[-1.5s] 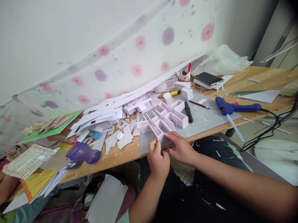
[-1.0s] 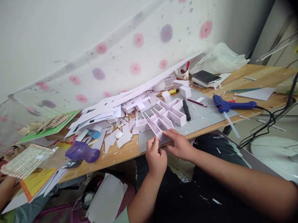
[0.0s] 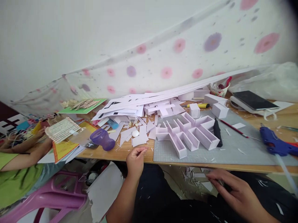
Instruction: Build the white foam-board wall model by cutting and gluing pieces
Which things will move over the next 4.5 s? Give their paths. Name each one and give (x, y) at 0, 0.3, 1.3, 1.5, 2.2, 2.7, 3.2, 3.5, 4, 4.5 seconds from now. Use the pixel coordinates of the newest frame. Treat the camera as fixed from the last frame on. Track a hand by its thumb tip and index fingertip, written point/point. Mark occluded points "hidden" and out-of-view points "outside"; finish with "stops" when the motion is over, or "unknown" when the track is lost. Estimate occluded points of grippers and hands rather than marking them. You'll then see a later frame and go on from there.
small white foam-board rectangle: (140, 138) (140, 138) (140, 138) (140, 138) (140, 138) (143, 139) (182, 163) (178, 159) (178, 156) (178, 155)
left hand: (147, 149)/(146, 149) (148, 146)/(146, 147) (183, 154)/(200, 145) (186, 158)/(202, 146) (159, 142)/(161, 143) (145, 143)/(143, 134) (184, 170)/(181, 154) (173, 160)/(174, 160) (173, 159)/(174, 158) (174, 156)/(175, 156)
right hand: (213, 181)/(207, 178) (206, 173)/(201, 171) (206, 146)/(204, 147) (209, 148)/(208, 151) (207, 176)/(200, 178) (205, 178)/(200, 180) (193, 163)/(192, 165) (194, 159)/(189, 157) (198, 159)/(190, 154) (196, 163)/(187, 153)

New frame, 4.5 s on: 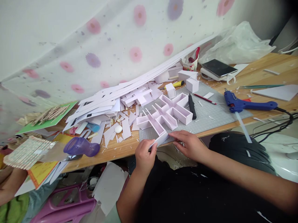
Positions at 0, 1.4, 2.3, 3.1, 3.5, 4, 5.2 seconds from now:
small white foam-board rectangle: (160, 140) (170, 165) (171, 151) (174, 145) (178, 146) (180, 145) (170, 166)
black utility knife: (192, 107) (192, 107) (192, 107) (192, 107) (192, 107) (192, 107) (206, 104)
left hand: (155, 143)/(156, 142) (158, 151)/(181, 155) (172, 151)/(173, 148) (175, 149)/(168, 145) (170, 149)/(170, 145) (171, 150)/(167, 152) (182, 173)/(171, 148)
right hand: (175, 142)/(167, 135) (184, 149)/(180, 145) (180, 142)/(177, 139) (188, 140)/(187, 138) (189, 138)/(185, 131) (192, 139)/(191, 136) (204, 108)/(201, 100)

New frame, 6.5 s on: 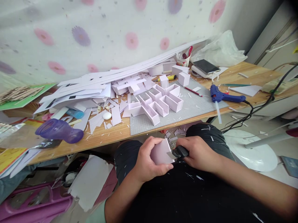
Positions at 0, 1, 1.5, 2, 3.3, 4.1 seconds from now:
small white foam-board rectangle: (162, 153) (164, 157) (163, 156) (164, 159) (161, 149) (162, 150)
left hand: (175, 167)/(166, 143) (175, 173)/(168, 148) (173, 173)/(166, 148) (176, 175)/(168, 149) (167, 159)/(160, 143) (168, 164)/(159, 151)
right hand: (184, 154)/(181, 153) (180, 149)/(178, 150) (180, 152)/(180, 154) (182, 152)/(180, 153) (180, 152)/(178, 153) (180, 149)/(178, 149)

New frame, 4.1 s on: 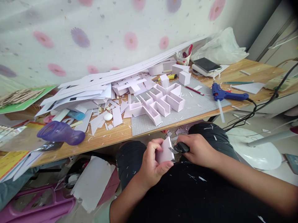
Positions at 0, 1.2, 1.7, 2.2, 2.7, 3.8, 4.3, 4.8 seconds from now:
small white foam-board rectangle: (165, 151) (165, 153) (166, 154) (169, 157) (163, 153) (170, 159) (162, 149) (162, 148)
black utility knife: (181, 147) (182, 147) (182, 148) (180, 140) (182, 152) (180, 140) (183, 141) (180, 143)
left hand: (172, 165)/(162, 152) (172, 162)/(162, 153) (174, 165)/(162, 154) (176, 171)/(164, 156) (171, 163)/(160, 153) (179, 174)/(166, 157) (167, 152)/(160, 138) (165, 151)/(159, 138)
right hand: (183, 149)/(181, 149) (181, 150)/(182, 152) (183, 150)/(181, 151) (176, 142)/(180, 145) (183, 154)/(179, 155) (174, 142)/(180, 145) (172, 150)/(175, 151) (171, 152)/(171, 150)

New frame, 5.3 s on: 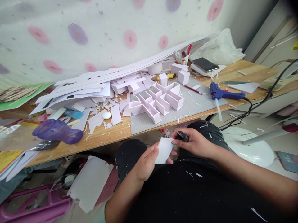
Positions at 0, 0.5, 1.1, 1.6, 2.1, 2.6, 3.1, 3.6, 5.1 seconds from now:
black utility knife: (183, 136) (180, 145) (181, 145) (182, 144) (181, 138) (181, 144) (179, 140) (182, 134) (182, 148)
left hand: (157, 146)/(171, 144) (166, 155)/(164, 134) (167, 157)/(163, 135) (168, 160)/(163, 136) (171, 164)/(167, 139) (168, 161)/(165, 137) (166, 160)/(164, 138) (150, 145)/(165, 144) (170, 165)/(164, 140)
right hand: (171, 141)/(173, 142) (177, 148)/(178, 149) (182, 146)/(181, 147) (183, 145)/(182, 146) (179, 140)/(178, 140) (181, 146)/(180, 147) (179, 142)/(179, 144) (173, 140)/(173, 142) (181, 149)/(181, 152)

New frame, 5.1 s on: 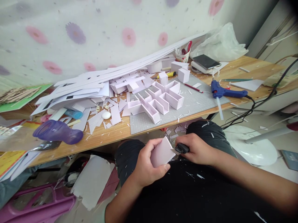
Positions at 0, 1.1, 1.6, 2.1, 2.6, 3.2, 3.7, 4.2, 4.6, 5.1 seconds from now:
small white foam-board rectangle: (162, 153) (167, 145) (165, 112) (165, 111) (165, 110) (162, 111) (160, 111) (161, 116) (161, 119) (160, 122)
black utility knife: (182, 149) (182, 133) (196, 118) (198, 120) (191, 118) (179, 113) (175, 114) (176, 116) (181, 119) (177, 120)
left hand: (169, 166)/(163, 141) (168, 154)/(165, 134) (155, 118)/(160, 114) (158, 116)/(160, 114) (158, 116)/(161, 114) (157, 116)/(160, 114) (157, 116)/(160, 117) (158, 120)/(159, 117) (158, 123)/(160, 124) (156, 125)/(158, 127)
right hand: (180, 150)/(181, 152) (173, 140)/(177, 140) (186, 120)/(183, 121) (189, 121)/(186, 123) (186, 121)/(182, 119) (179, 117)/(177, 121) (175, 117)/(174, 119) (176, 119)/(179, 120) (180, 122)/(185, 125) (178, 124)/(183, 127)

